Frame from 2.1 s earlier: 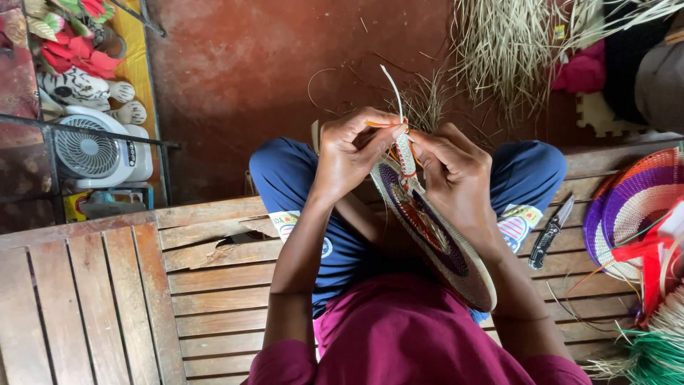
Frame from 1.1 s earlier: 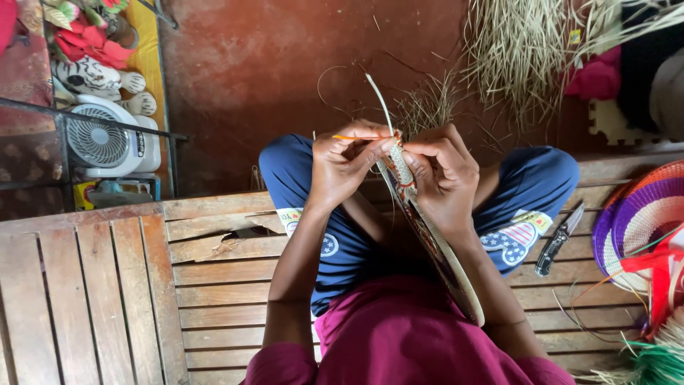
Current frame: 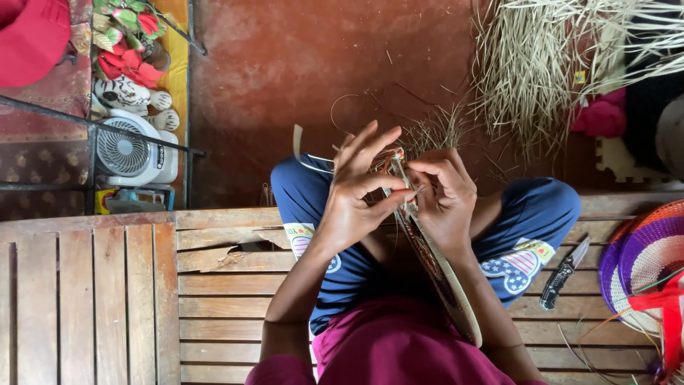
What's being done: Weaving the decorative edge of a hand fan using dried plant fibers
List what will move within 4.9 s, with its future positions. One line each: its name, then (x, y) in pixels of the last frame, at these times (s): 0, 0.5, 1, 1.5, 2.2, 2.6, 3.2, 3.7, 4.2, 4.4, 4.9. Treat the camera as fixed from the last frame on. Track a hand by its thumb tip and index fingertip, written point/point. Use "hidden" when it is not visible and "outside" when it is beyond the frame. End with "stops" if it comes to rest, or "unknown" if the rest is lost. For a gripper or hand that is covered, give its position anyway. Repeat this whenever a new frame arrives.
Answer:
round woven hand fan with braided handle: (432, 257) (430, 262) (428, 260) (421, 253) (419, 253) (418, 254) (422, 252) stops
left hand: (413, 192)/(406, 189) (406, 176)/(399, 173) (399, 173)/(394, 173) (389, 163)/(383, 162) (378, 159)/(376, 158) (381, 164)/(376, 161) (395, 163)/(395, 160) (400, 167)/(400, 163) (400, 161)/(391, 151) (399, 163)/(400, 144) (402, 164)/(401, 144)
right hand: (412, 167)/(410, 161) (404, 177)/(399, 176) (398, 177)/(395, 175) (399, 172)/(396, 164) (406, 167)/(397, 167) (404, 170)/(398, 169) (420, 173)/(412, 172) (406, 169)/(411, 171) (405, 182)/(408, 190) (415, 196)/(414, 201) (418, 207)/(415, 205)

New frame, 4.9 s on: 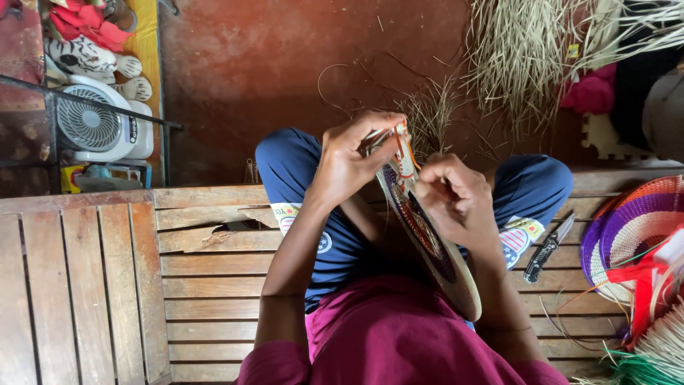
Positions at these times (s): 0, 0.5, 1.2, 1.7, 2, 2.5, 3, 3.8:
left hand: (404, 141)/(405, 118) (392, 133)/(394, 119) (395, 136)/(397, 119) (394, 134)/(396, 122) (393, 135)/(394, 120) (397, 137)/(399, 120) (394, 138)/(395, 124) (379, 133)/(370, 144)
right hand: (421, 187)/(417, 186) (418, 154)/(405, 134) (431, 157)/(404, 135) (416, 144)/(404, 142) (421, 148)/(405, 141) (434, 156)/(406, 137) (419, 150)/(407, 144) (408, 146)/(401, 142)

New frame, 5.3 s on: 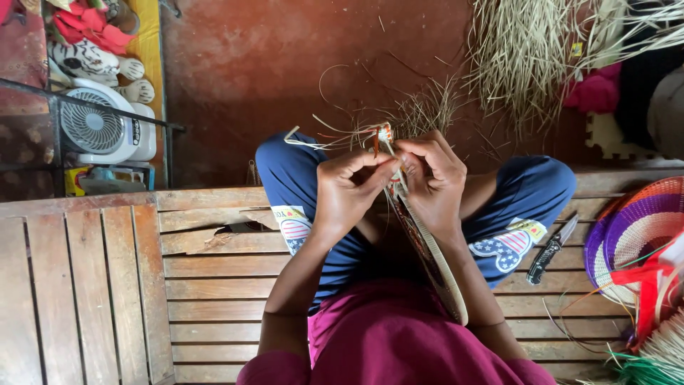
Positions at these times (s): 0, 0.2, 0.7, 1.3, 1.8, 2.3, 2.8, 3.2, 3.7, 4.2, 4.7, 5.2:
round woven hand fan with braided handle: (423, 237) (424, 237) (424, 236) (423, 233) (424, 233) (425, 232) (430, 233) (433, 222) (421, 204) (406, 207) stops
left hand: (406, 163)/(399, 160) (398, 172)/(397, 171) (381, 137)/(376, 137) (387, 139)/(383, 139) (387, 138)/(386, 141) (396, 141)/(395, 139) (410, 141)/(401, 143) (407, 131)/(390, 100) (407, 128)/(417, 99) (388, 129)/(399, 102) (391, 128)/(403, 104) (398, 132)/(407, 108)
right hand: (400, 147)/(395, 145) (399, 147)/(394, 144) (401, 146)/(396, 143) (406, 145)/(398, 143) (427, 148)/(420, 143) (401, 153)/(413, 147) (416, 159)/(418, 168) (465, 145)/(463, 130) (458, 152)/(437, 136) (420, 132)/(408, 116) (417, 133)/(407, 121) (426, 136)/(409, 124)

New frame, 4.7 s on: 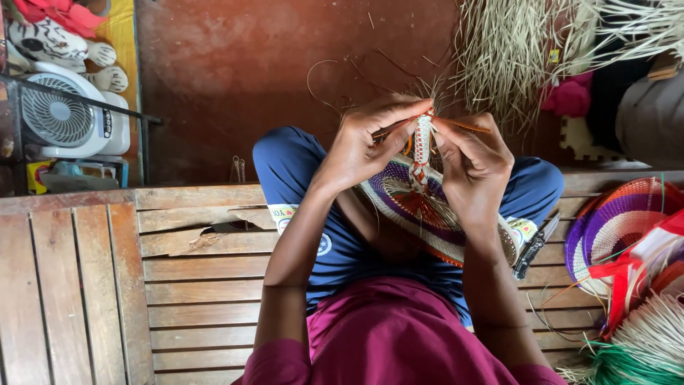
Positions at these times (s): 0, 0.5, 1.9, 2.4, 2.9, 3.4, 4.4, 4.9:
left hand: (414, 126)/(431, 101) (424, 130)/(437, 106) (401, 130)/(410, 118) (403, 108)/(381, 120) (414, 155)/(406, 153) (405, 135)/(398, 132) (397, 135)/(391, 134) (408, 135)/(403, 131)
right hand: (439, 132)/(433, 119) (449, 135)/(434, 122) (435, 132)/(421, 143) (415, 148)/(413, 151) (415, 151)/(412, 146) (420, 143)/(415, 139) (441, 138)/(418, 149) (434, 150)/(421, 141)

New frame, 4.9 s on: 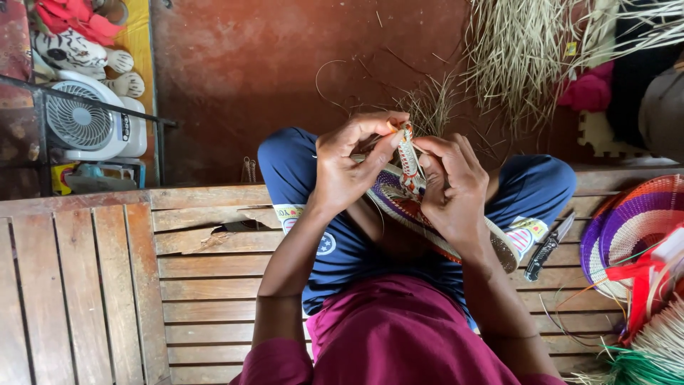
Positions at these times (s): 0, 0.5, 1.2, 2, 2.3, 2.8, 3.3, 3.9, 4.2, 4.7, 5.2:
left hand: (400, 136)/(395, 132) (396, 128)/(396, 124) (405, 134)/(400, 127) (402, 132)/(399, 133) (405, 136)/(402, 133) (401, 133)/(400, 126) (400, 131)/(396, 126) (398, 131)/(397, 124) (406, 133)/(403, 125) (405, 130)/(403, 124) (409, 133)/(409, 126)
right hand: (427, 150)/(413, 142) (425, 151)/(415, 141) (428, 148)/(415, 136) (424, 145)/(409, 137) (433, 132)/(421, 138) (445, 136)/(417, 144) (439, 133)/(418, 149) (433, 147)/(419, 164) (431, 149)/(422, 161) (429, 150)/(422, 157) (432, 150)/(427, 154)

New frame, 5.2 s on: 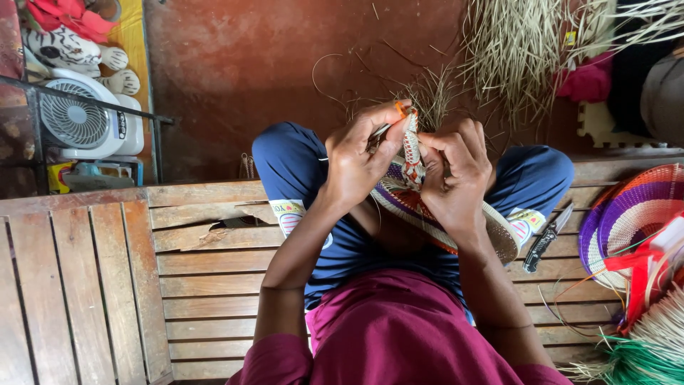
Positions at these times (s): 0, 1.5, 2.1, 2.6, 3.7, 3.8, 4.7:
right hand: (425, 141)/(421, 144) (430, 145)/(428, 134) (427, 136)/(417, 128) (426, 140)/(415, 134) (427, 128)/(416, 136) (437, 123)/(415, 137) (434, 123)/(417, 142)

